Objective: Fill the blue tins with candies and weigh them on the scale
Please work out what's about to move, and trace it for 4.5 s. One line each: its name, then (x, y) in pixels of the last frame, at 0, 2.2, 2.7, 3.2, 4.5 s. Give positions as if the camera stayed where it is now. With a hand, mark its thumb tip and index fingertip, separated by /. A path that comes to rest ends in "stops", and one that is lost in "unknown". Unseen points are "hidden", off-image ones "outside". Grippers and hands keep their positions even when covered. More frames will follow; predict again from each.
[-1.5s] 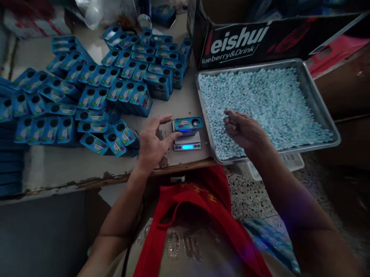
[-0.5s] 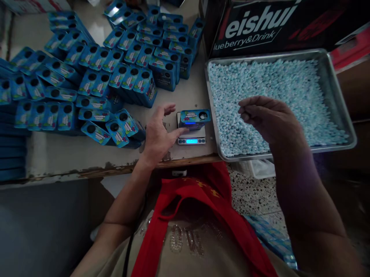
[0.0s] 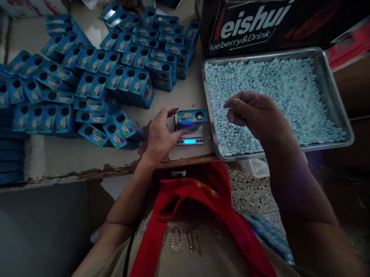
blue candy tin: (127, 126) (194, 120) (193, 119) (193, 119) (234, 103)
right hand: (222, 100)/(226, 109) (197, 122)/(199, 129) (230, 128)/(235, 121) (224, 123)/(228, 124) (322, 55)/(287, 76)

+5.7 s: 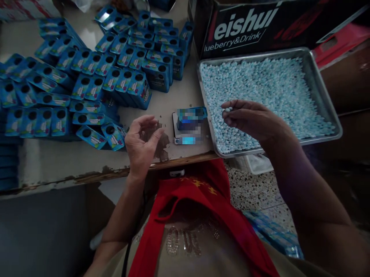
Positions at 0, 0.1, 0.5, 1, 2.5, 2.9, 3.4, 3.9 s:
left hand: (164, 128)/(155, 118) (164, 128)/(152, 117) (162, 130)/(152, 119) (190, 124)/(182, 109) (177, 120)/(166, 107) (174, 119)/(164, 110) (175, 121)/(165, 111) (172, 122)/(165, 112)
right hand: (224, 115)/(223, 108) (221, 112)/(220, 109) (203, 109)/(205, 104) (227, 100)/(226, 92) (213, 121)/(213, 121) (221, 117)/(221, 115) (225, 117)/(225, 115) (223, 118)/(220, 115)

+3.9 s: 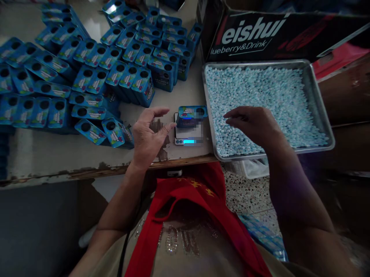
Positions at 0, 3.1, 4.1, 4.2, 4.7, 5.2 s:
blue candy tin: (143, 85) (143, 85) (143, 85) (143, 85) (204, 113) (230, 107)
right hand: (225, 122)/(222, 119) (230, 121)/(230, 118) (222, 126)/(223, 126) (225, 124)/(228, 124) (252, 96)/(247, 107) (302, 58)/(269, 79)

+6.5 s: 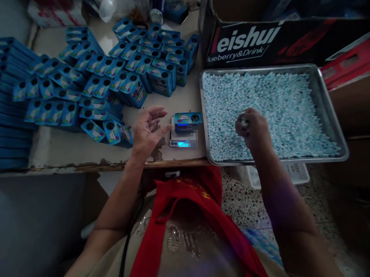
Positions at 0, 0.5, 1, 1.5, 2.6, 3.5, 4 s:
left hand: (175, 128)/(164, 109) (178, 131)/(167, 110) (184, 131)/(177, 109) (193, 126)/(190, 112) (189, 127)/(179, 111) (174, 120)/(158, 101) (192, 129)/(185, 100)

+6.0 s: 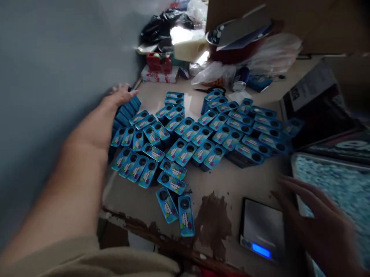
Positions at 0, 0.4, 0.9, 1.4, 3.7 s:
blue candy tin: (214, 158) (212, 157) (279, 212) (264, 198) (132, 89)
left hand: (146, 89)/(131, 89) (137, 109)/(123, 97) (131, 175)/(131, 158) (210, 234)/(203, 201) (147, 88)/(137, 87)
right hand: (276, 194)/(270, 180) (225, 160)/(219, 160) (296, 229)/(287, 221) (325, 249)/(316, 222) (244, 161)/(232, 158)

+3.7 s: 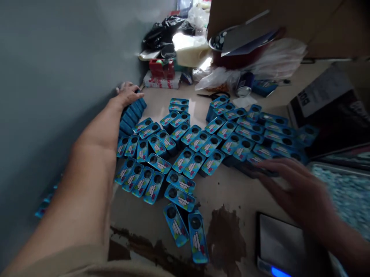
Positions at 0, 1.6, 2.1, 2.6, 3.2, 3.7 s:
blue candy tin: (213, 163) (213, 163) (213, 163) (283, 220) (306, 241) (323, 255)
left hand: (151, 93)/(140, 93) (246, 268)/(251, 262) (269, 253)/(279, 240) (299, 254)/(296, 224) (316, 263)/(307, 226) (306, 260)/(293, 226)
right hand: (258, 173)/(244, 169) outside outside outside (341, 253)/(336, 251) outside

